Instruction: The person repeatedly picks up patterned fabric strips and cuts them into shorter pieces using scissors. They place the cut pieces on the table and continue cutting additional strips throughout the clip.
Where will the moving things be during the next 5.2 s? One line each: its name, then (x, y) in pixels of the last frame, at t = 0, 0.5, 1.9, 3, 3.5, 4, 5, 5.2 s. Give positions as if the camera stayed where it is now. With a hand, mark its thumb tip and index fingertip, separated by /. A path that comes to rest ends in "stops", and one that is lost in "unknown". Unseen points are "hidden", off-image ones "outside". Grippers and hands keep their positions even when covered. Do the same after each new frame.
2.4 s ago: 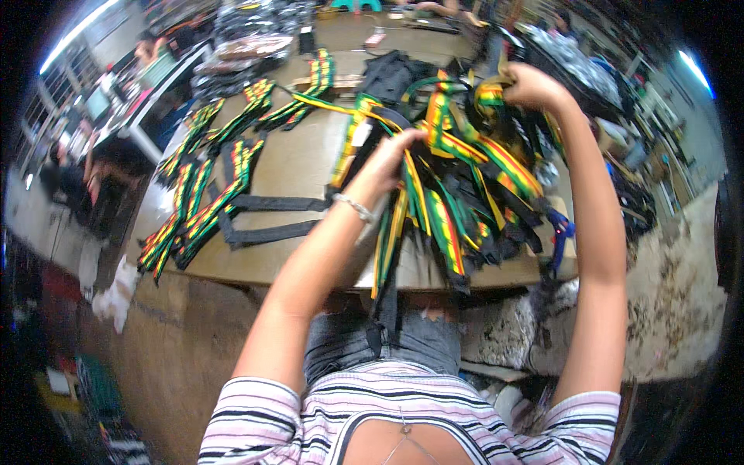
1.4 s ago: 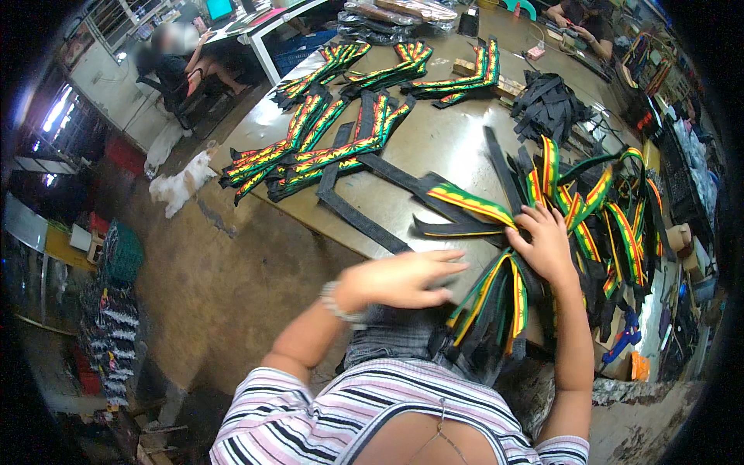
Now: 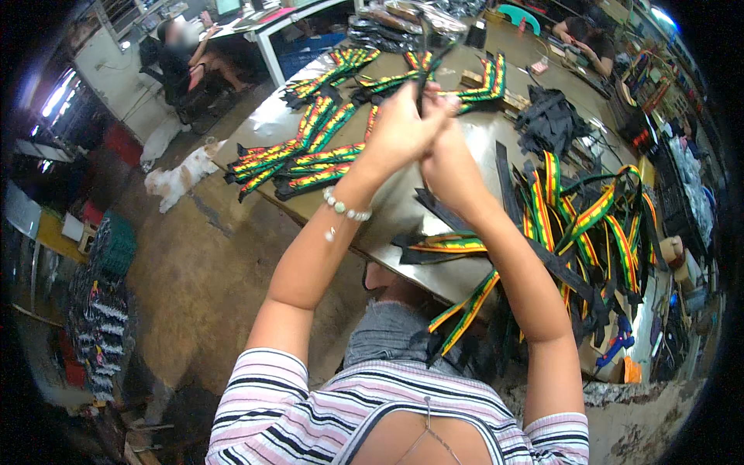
black-handled scissors: hidden hidden (551, 372) (583, 246) (488, 292) (475, 279) (454, 270) (451, 271)
black-backed V-shaped strip pair: (424, 76) (362, 146) (364, 158) stops
green-yellow-red V-shaped strip pair: hidden (499, 236) (498, 205) (434, 235) (442, 241) (440, 233) (434, 228) (425, 232)
left hand: (444, 89)/(427, 87) (363, 172)/(345, 145) (511, 212)/(500, 204) (425, 216)/(438, 216) (442, 231)/(448, 220) (424, 222)/(447, 211) (411, 222)/(452, 203) (437, 225)/(448, 211)
right hand: (418, 136)/(421, 112) (574, 354)/(572, 349) (539, 388)/(549, 381) (562, 224)/(578, 220) (465, 321)/(507, 303) (461, 294)/(489, 282) (444, 300)/(480, 287) (444, 294)/(473, 287)

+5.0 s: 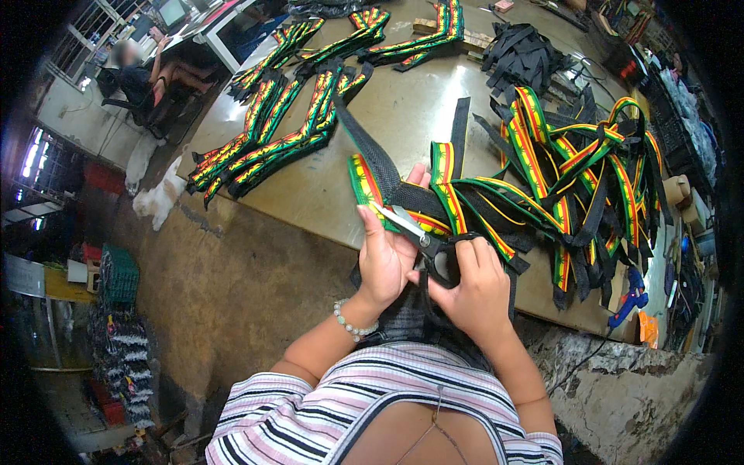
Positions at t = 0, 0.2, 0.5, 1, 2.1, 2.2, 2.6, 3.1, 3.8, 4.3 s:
black-handled scissors: (425, 243) (423, 244) (493, 229) (477, 128) (482, 152) (480, 161) (333, 164) (471, 179) (484, 284) (448, 274)
green-yellow-red V-shaped strip pair: (384, 203) (378, 208) (319, 197) (305, 167) (390, 218) (392, 226) (311, 152) (182, 72) (308, 126) (308, 126)
green-yellow-red V-shaped strip pair: (442, 184) (442, 184) (442, 184) (442, 184) (442, 184) (442, 184) (442, 184) (442, 184) (431, 191) (397, 214)
left hand: (354, 202)/(407, 167) (391, 197)/(406, 177) (336, 176)/(340, 149) (324, 140)/(343, 130) (407, 224)/(392, 245) (404, 236)/(391, 270) (281, 150)/(288, 175) (237, 75)/(226, 89) (437, 171)/(415, 186) (386, 203)/(389, 200)
right hand: (419, 278)/(459, 258) (418, 271)/(451, 259) (434, 267)/(464, 242) (452, 142)/(447, 136) (460, 169)/(453, 183) (446, 211)/(446, 174) (359, 183)/(372, 162) (472, 172)/(429, 162) (450, 321)/(479, 286) (428, 304)/(468, 284)

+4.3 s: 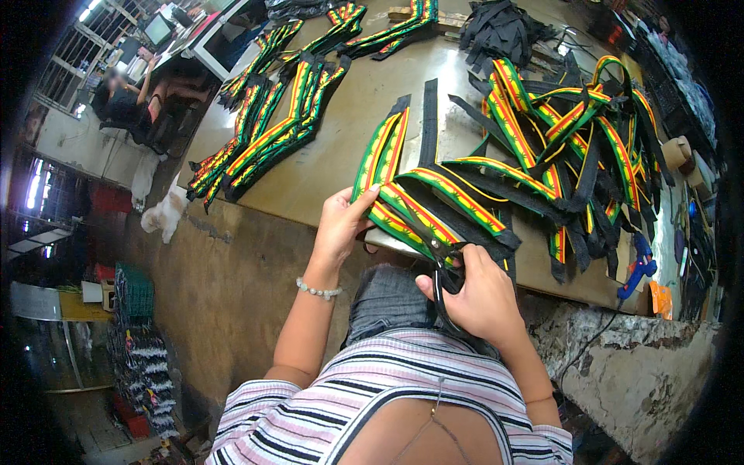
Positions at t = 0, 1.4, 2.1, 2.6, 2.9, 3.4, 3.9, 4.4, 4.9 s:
black-handled scissors: (439, 252) (415, 244) (456, 277) (482, 267) (494, 257) (528, 262) (469, 227) (466, 239) (458, 233)
green-yellow-red V-shaped strip pair: (378, 195) (364, 200) (296, 190) (270, 105) (306, 110) stops
green-yellow-red V-shaped strip pair: hidden (409, 170) (409, 170) (409, 170) (409, 170) (419, 156) (417, 187) (401, 193) (403, 203)
left hand: (373, 188)/(378, 185) (344, 196)/(392, 169) (287, 152)/(296, 185) (245, 113)/(268, 92) (264, 115)/(310, 104) (415, 167)/(419, 148) (420, 175)/(424, 166) (405, 177)/(422, 174) (405, 186)/(425, 178)
right hand: (420, 284)/(462, 262) (405, 277)/(449, 253) (453, 299)/(481, 278) (472, 287)/(497, 271) (481, 279)/(510, 269) (507, 278)/(517, 260) (459, 248)/(494, 244) (456, 260)/(491, 265) (449, 254)/(481, 264)

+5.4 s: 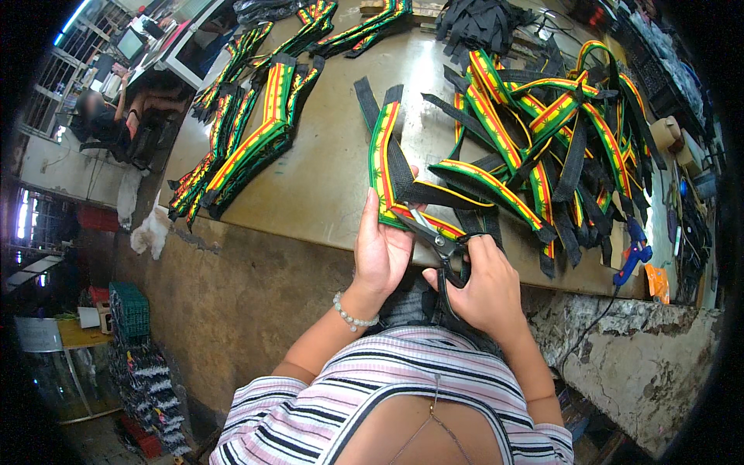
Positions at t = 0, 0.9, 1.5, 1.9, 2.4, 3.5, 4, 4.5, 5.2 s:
black-handled scissors: (441, 243) (433, 243) (495, 229) (505, 209) (563, 222) (546, 235) (489, 267) (492, 259) (461, 270)
green-yellow-red V-shaped strip pair: (388, 207) (386, 215) (378, 229) (298, 207) (375, 228) (372, 197) stops
green-yellow-red V-shaped strip pair: (437, 167) (437, 167) (437, 167) (437, 167) (437, 167) (448, 171) (438, 215) (438, 217) (427, 216)
left hand: (366, 191)/(398, 168) (401, 201)/(408, 190) (359, 205)/(350, 178) (305, 189)/(301, 157) (421, 253)/(421, 221) (454, 182)/(443, 138) (436, 212)/(451, 207) (438, 214)/(447, 219) (403, 199)/(450, 189)
right hand: (428, 277)/(470, 258) (433, 263)/(466, 253) (470, 239)/(493, 242) (492, 224)/(487, 235) (568, 220)/(542, 224) (526, 240)/(515, 237) (475, 289)/(505, 283) (479, 265)/(495, 282) (448, 301)/(488, 287)

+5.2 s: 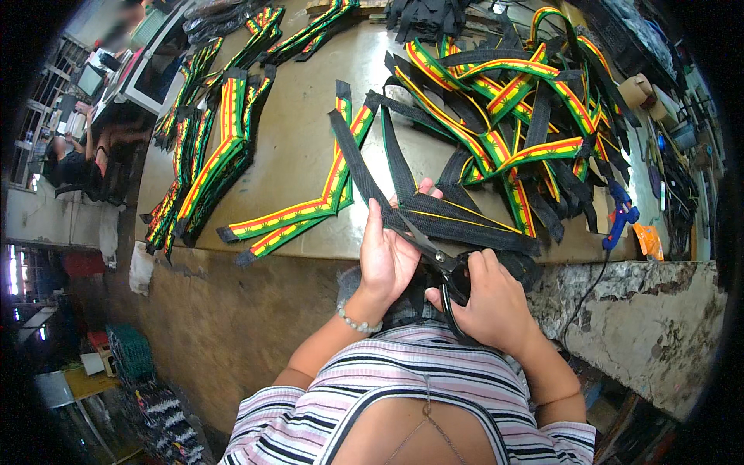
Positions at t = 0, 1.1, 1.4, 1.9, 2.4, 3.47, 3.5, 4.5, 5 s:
black-handled scissors: (442, 260) (437, 264) (458, 278) (499, 259) (475, 252) (471, 261) (468, 258) (485, 285) (480, 283)
green-yellow-red V-shaped strip pair: (334, 205) (334, 205) (334, 205) (334, 205) (334, 205) (334, 205) (334, 205) (334, 205) (346, 232)
green-yellow-red V-shaped strip pair: (398, 212) (398, 218) (216, 129) (330, 191) (330, 191) (330, 191) (330, 191) (330, 191) (324, 229)
green-yellow-red V-shaped strip pair: hidden (441, 183) (441, 183) (449, 187) (418, 198) (423, 213) (424, 214) (329, 200) (323, 227)
left hand: (370, 198)/(418, 180) (427, 206)/(432, 186) (264, 149)/(243, 151) (464, 180)/(432, 176) (418, 181)/(428, 174) (404, 196)/(431, 180) (405, 197)/(432, 181) (344, 192)/(302, 161) (345, 240)/(307, 221)
right hand: (434, 294)/(473, 274) (427, 294)/(466, 283) (447, 304)/(475, 288) (470, 287)/(503, 269) (459, 281)/(496, 277) (448, 289)/(490, 276) (448, 286)/(489, 274) (484, 314)/(513, 297) (480, 312)/(502, 292)

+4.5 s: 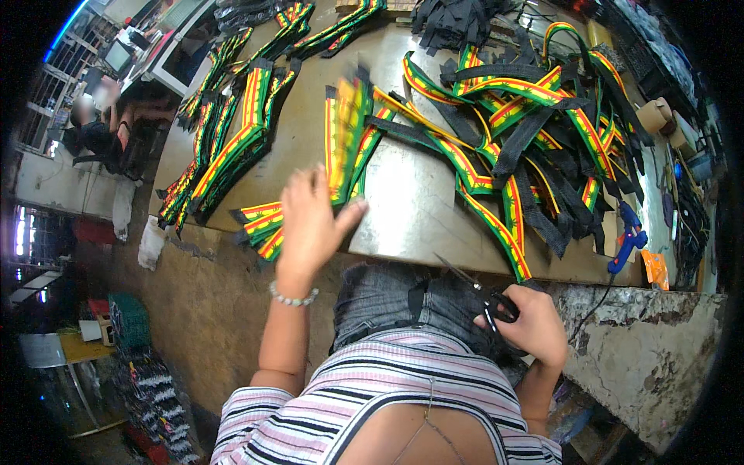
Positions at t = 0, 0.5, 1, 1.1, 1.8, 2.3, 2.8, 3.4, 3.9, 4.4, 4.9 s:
black-handled scissors: (484, 294) (479, 292) (488, 285) (506, 282) (525, 292) (559, 155) (558, 170) (429, 241) (433, 269) (414, 263) (403, 275)
green-yellow-red V-shaped strip pair: (355, 180) (350, 225) (334, 239) (298, 236) (247, 135) hidden hidden hidden hidden hidden hidden
green-yellow-red V-shaped strip pair: (330, 174) (330, 219) (326, 239) (291, 234) (241, 136) hidden hidden hidden hidden hidden hidden
green-yellow-red V-shaped strip pair: (337, 192) (330, 219) (329, 233) (295, 228) (245, 133) (248, 126) stops
green-yellow-red V-shaped strip pair: (467, 188) (467, 188) (467, 188) (467, 188) (467, 188) (412, 119) (333, 207) (365, 220) (372, 217) (367, 232) (352, 238)
left hand: (354, 187)/(316, 152) (351, 234)/(316, 212) (335, 256)/(315, 228) (309, 258)/(293, 219) (275, 120)/(234, 91) (421, 119)/(429, 126) (333, 198)/(342, 191) (372, 216)/(378, 191) (335, 207)/(386, 178) (385, 214)/(384, 186) (370, 222)/(380, 207)
right hand: (480, 323)/(511, 310) (475, 321)/(501, 303) (477, 316)/(493, 299) (487, 291)/(495, 285) (515, 316)/(501, 301) (525, 180)/(563, 170) (533, 149)/(531, 155) (422, 278)/(454, 254) (419, 307)/(462, 277) (407, 297)/(443, 268) (399, 301)/(427, 284)

